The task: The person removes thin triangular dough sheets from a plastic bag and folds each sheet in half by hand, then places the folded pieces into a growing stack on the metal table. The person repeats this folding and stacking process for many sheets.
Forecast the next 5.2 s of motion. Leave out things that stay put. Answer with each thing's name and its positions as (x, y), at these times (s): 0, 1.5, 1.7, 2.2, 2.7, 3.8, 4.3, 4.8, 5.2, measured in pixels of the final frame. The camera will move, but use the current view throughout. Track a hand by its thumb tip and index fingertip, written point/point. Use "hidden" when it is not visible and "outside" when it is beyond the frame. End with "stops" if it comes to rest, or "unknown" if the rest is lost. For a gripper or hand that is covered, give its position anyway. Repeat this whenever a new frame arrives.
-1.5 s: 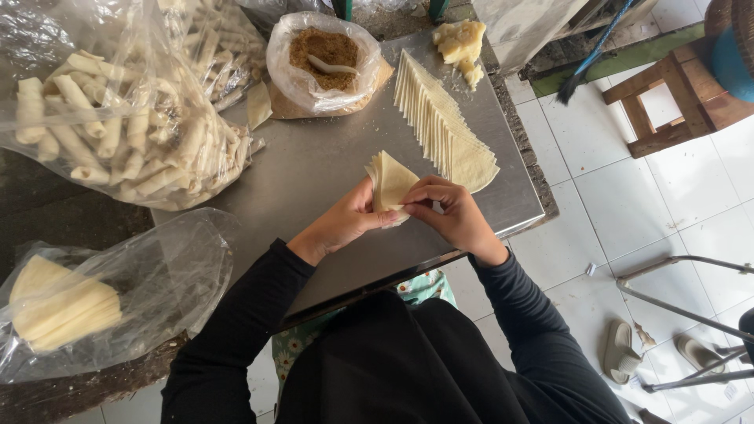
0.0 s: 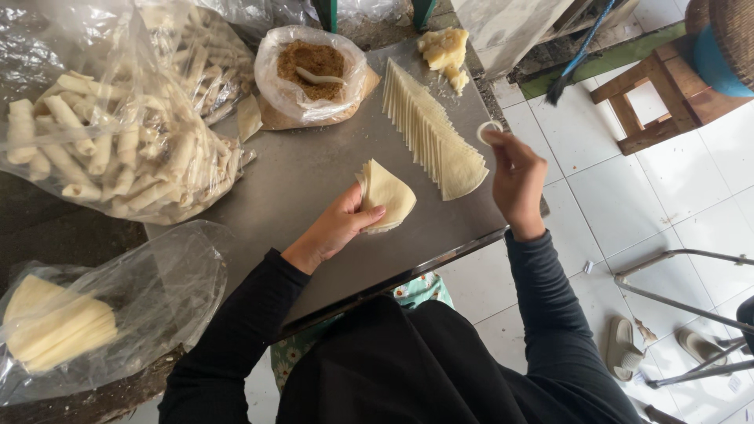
small stack of triangular dough sheets: (388, 196) (381, 194) (385, 203) (393, 202) (385, 196) (393, 208) stops
triangular dough sheet: (489, 132) (465, 171) (465, 171) hidden hidden hidden hidden hidden hidden
triangular dough sheet: hidden (387, 194) (393, 192) (438, 171) (459, 184) (468, 196) hidden hidden hidden
triangular dough sheet: hidden hidden hidden hidden hidden (401, 207) (490, 178) (461, 198) (466, 199)
left hand: (383, 209)/(390, 187) (386, 225)/(390, 185) (384, 215)/(393, 188) (382, 214)/(392, 189) (372, 207)/(382, 185) (388, 244)/(400, 204) stops
right hand: (496, 143)/(489, 135) (404, 209)/(401, 202) (412, 195)/(407, 191) (465, 165)/(450, 157) (482, 180)/(463, 173) (400, 243)/(397, 222) (510, 168)/(497, 165) (479, 198)/(465, 189) (475, 215)/(463, 203)

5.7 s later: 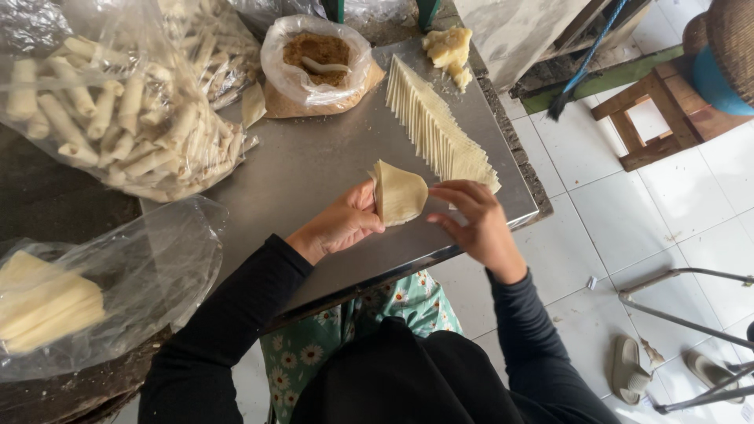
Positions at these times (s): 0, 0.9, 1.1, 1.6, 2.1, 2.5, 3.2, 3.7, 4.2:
small stack of triangular dough sheets: (399, 194) (403, 194) (392, 190) (389, 184) (385, 177) (383, 177) (394, 191) stops
torn dough sheet: (401, 193) (447, 164) (425, 181) (158, 269) stops
triangular dough sheet: hidden hidden hidden hidden (389, 175) (388, 175) (504, 151) (474, 184) (474, 186)
left hand: (380, 225)/(402, 180) (393, 208)/(409, 185) (390, 203)/(400, 178) (384, 205)/(388, 169) (383, 211)/(398, 173) (387, 212)/(398, 177) (383, 202)/(395, 184) (386, 205)/(398, 185) (388, 208)/(400, 184)
right hand: (426, 221)/(431, 189) (480, 161)/(462, 154) (444, 161)/(428, 159) (335, 187)/(328, 163) (397, 214)/(392, 197) (394, 211)/(393, 198) (517, 146)/(514, 138) (483, 200)/(468, 189) (477, 210)/(466, 198)

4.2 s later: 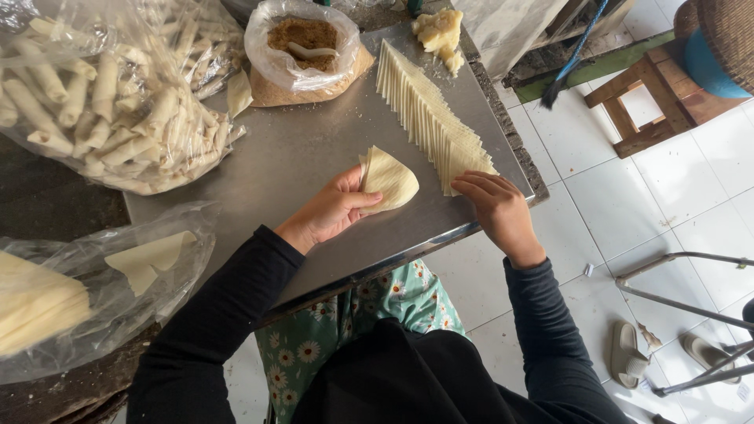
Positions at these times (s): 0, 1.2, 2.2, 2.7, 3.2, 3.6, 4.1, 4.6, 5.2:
small stack of triangular dough sheets: (388, 180) (385, 175) (389, 177) (389, 177) (393, 178) (455, 247) (499, 317) (554, 403) (470, 280)
triangular dough sheet: hidden (390, 176) (471, 173) (475, 176) (472, 182) (480, 193) stops
left hand: (379, 195)/(391, 170) (383, 202)/(395, 175) (380, 193)/(392, 166) (379, 194)/(392, 166) (382, 205)/(398, 164) (445, 276)/(453, 220) (506, 418)/outside (531, 408)/(543, 374) (467, 328)/(483, 266)
right hand: (469, 193)/(457, 181) (402, 196)/(400, 189) (480, 187)/(472, 173) (482, 196)/(471, 182) (473, 208)/(467, 186) (526, 258)/(507, 208) outside (558, 395)/(585, 359) (487, 316)/(485, 302)

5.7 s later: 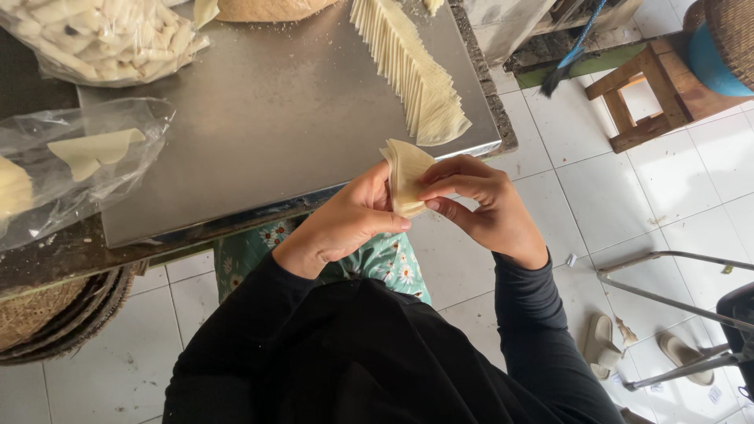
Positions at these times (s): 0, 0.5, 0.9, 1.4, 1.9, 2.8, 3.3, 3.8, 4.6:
small stack of triangular dough sheets: (408, 175) (405, 166) (406, 165) (403, 164) (405, 164) (402, 156) (396, 161) (399, 160) (393, 206)
triangular dough sheet: hidden hidden hidden hidden hidden hidden (402, 160) (404, 165) (460, 100)
left hand: (405, 223)/(422, 170) (403, 215)/(421, 164) (412, 213)/(421, 169) (415, 202)/(420, 169) (419, 206)/(422, 171) (413, 201)/(419, 156) (406, 201)/(415, 163) (412, 195)/(414, 159) (379, 205)/(395, 195)
right hand: (428, 206)/(421, 195) (427, 206)/(421, 189) (425, 207)/(420, 187) (423, 202)/(417, 186) (421, 205)/(417, 185) (419, 202)/(413, 186) (414, 196)/(411, 186) (418, 177)/(413, 168) (471, 104)/(460, 95)

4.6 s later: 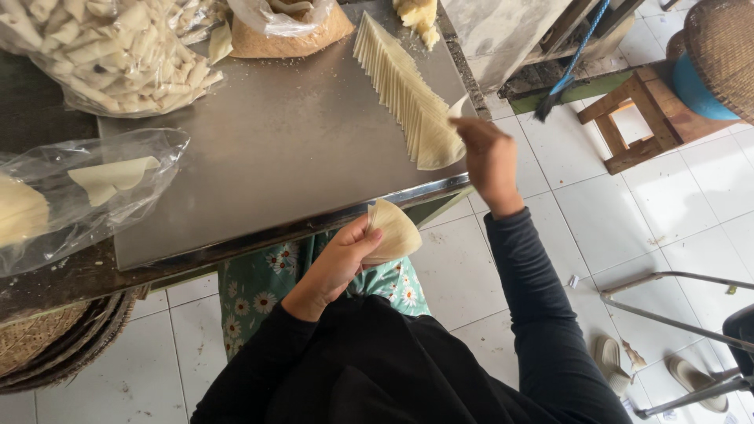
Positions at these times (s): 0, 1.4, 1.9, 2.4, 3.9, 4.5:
small stack of triangular dough sheets: (392, 231) (291, 109) (309, 109) (281, 81) stops
triangular dough sheet: (454, 127) (455, 143) stops
triangular dough sheet: hidden (293, 106) (308, 103) (368, 13) (307, 42) (307, 42)
left hand: (379, 230)/(394, 219) (284, 145)/(310, 105) (306, 128)/(321, 102) (279, 94)/(285, 66) (293, 116)/(304, 81) (295, 115)/(303, 83)
right hand: (465, 131)/(454, 123) (308, 141)/(293, 116) (314, 115)/(309, 106) (364, 31)/(360, 23) (300, 108)/(291, 96) (293, 99)/(289, 93)

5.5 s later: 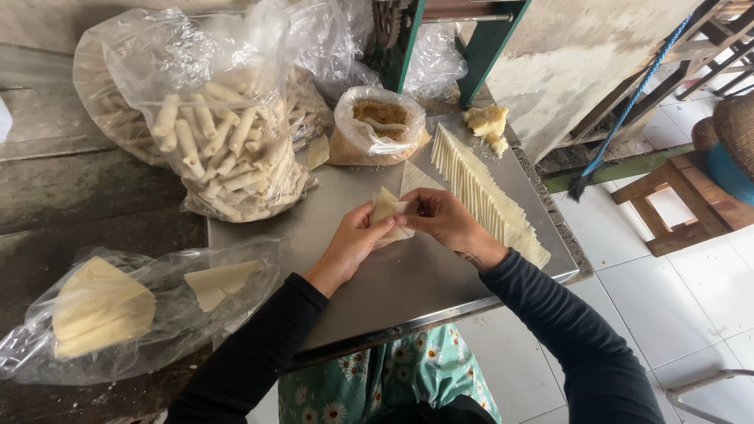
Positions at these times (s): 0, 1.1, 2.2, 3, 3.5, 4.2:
small stack of triangular dough sheets: (389, 219) (380, 207) (390, 207) (394, 213) (377, 200) (393, 209)
triangular dough sheet: (390, 208) (415, 181) (419, 182) hidden hidden hidden
triangular dough sheet: hidden hidden (396, 205) (419, 187) (419, 190) (419, 181)
left hand: (391, 217)/(398, 211) (376, 207)/(384, 199) (389, 231)/(400, 199) (389, 218)/(395, 199) (374, 205)/(378, 187) (391, 232)/(402, 202)
right hand: (399, 220)/(395, 208) (418, 199)/(413, 194) (406, 243)/(395, 220) (434, 183)/(431, 176) (437, 202)/(420, 196) (403, 237)/(399, 209)

